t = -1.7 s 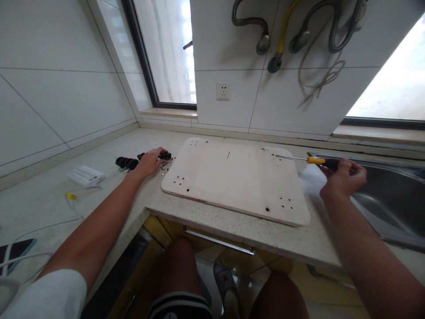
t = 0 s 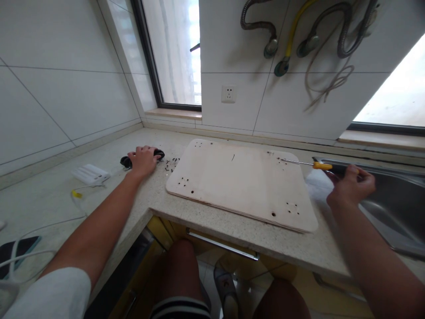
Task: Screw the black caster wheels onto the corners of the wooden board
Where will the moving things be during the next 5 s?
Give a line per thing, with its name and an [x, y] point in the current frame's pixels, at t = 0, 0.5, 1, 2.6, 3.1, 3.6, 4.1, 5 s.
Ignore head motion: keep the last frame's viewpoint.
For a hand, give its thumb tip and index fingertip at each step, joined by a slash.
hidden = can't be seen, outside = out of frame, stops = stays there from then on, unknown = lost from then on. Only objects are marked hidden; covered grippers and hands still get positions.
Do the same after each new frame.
yellow and black screwdriver: [322, 166] [321, 168] [333, 181] [348, 188] [351, 190] [354, 192] [306, 171] [316, 183]
light wooden board: [238, 181] [238, 181] [231, 176] [236, 187] [228, 187] [241, 187] [247, 182] [244, 183]
left hand: [159, 154]/[157, 152] [167, 149]/[163, 143] [187, 152]/[187, 152] [194, 160]/[194, 158] unknown
right hand: [347, 168]/[355, 170] [346, 167]/[351, 170] [352, 178]/[344, 177] [339, 194]/[337, 195] [343, 194]/[340, 195] [344, 193]/[342, 194] [300, 173]/[305, 171] [319, 185]/[325, 180]

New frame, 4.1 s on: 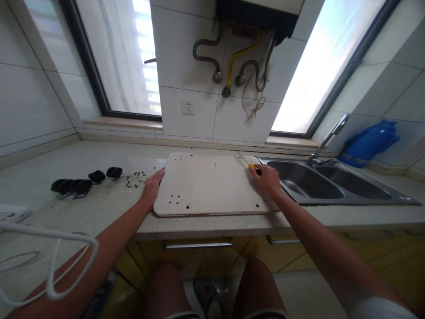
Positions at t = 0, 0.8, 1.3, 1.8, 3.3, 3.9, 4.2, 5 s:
yellow and black screwdriver: [252, 167] [258, 174] [281, 227] [216, 216] [291, 194] [192, 146] [199, 147] [199, 146]
black caster wheel: [114, 173] [114, 173] [114, 173] [114, 173] [114, 173] [114, 173] [114, 173] [166, 151]
right hand: [248, 168]/[251, 166] [260, 175]/[262, 171] [287, 222]/[283, 213] [211, 228]/[212, 218] [288, 194]/[287, 201] [186, 151]/[191, 148] [198, 145]/[196, 151] [198, 146]/[197, 149]

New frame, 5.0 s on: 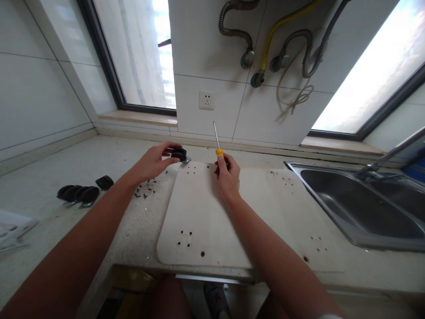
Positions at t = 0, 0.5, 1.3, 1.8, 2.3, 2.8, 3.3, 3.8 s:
yellow and black screwdriver: [219, 152] [219, 152] [220, 152] [221, 151] [220, 152] [220, 162] stops
black caster wheel: [179, 155] [189, 165] stops
left hand: [179, 160]/[181, 148] [188, 166]/[195, 159] [191, 172]/[194, 160] [191, 172]/[190, 162] stops
right hand: [219, 154]/[216, 155] [219, 154]/[215, 156] [219, 155]/[222, 152] [224, 150]/[244, 152] [224, 151]/[246, 153] [226, 151]/[238, 154] [224, 151]/[236, 154] [223, 153]/[234, 154]

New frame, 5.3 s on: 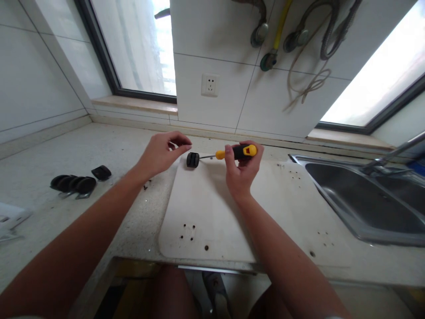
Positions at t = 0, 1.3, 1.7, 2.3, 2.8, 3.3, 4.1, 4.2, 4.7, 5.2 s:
yellow and black screwdriver: [222, 154] [244, 154] [243, 154] [237, 142] [229, 126] [208, 119] [200, 116] [199, 116] [198, 117] [195, 118]
left hand: [189, 149]/[189, 149] [204, 159]/[202, 156] [204, 159]/[202, 156] [205, 160]/[201, 154] [196, 163]/[197, 154] [194, 163]/[190, 152] [197, 165]/[194, 156] stops
right hand: [227, 145]/[241, 145] [261, 137]/[263, 151] [259, 137]/[262, 151] unknown

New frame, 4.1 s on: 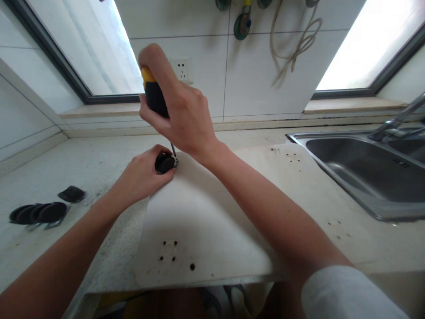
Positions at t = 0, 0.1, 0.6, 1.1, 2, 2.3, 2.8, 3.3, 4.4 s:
yellow and black screwdriver: [159, 106] [158, 107] [155, 108] [153, 111] [161, 131] [157, 130] stops
left hand: [175, 167]/[172, 157] [175, 166]/[172, 157] [175, 165]/[172, 155] [175, 165]/[171, 156] [168, 168]/[171, 156] [166, 168]/[172, 156] stops
right hand: [152, 97]/[138, 63] [151, 98]/[138, 64] [150, 101]/[132, 63] [145, 106]/[134, 77] [122, 95]/[120, 86] [121, 96]/[127, 86] [131, 98]/[129, 86] [132, 99]/[123, 82] [138, 118]/[123, 92]

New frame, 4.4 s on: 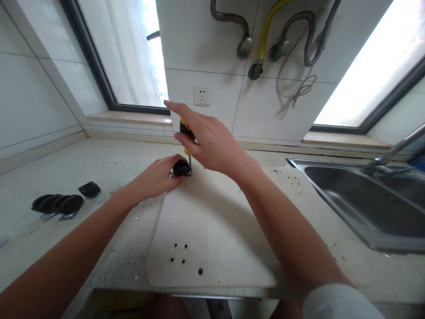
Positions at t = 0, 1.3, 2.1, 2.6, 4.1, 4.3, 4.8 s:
yellow and black screwdriver: [187, 144] [189, 141] [198, 129] [195, 139] hidden [200, 145] [187, 141]
left hand: [180, 176]/[185, 168] [186, 173]/[184, 167] [188, 172]/[184, 166] [184, 174]/[182, 161] [152, 172]/[157, 170] [165, 161]/[169, 160] [176, 166]/[175, 165]
right hand: [177, 134]/[168, 114] [181, 137]/[175, 123] [196, 121]/[195, 107] [197, 127]/[194, 115] unknown

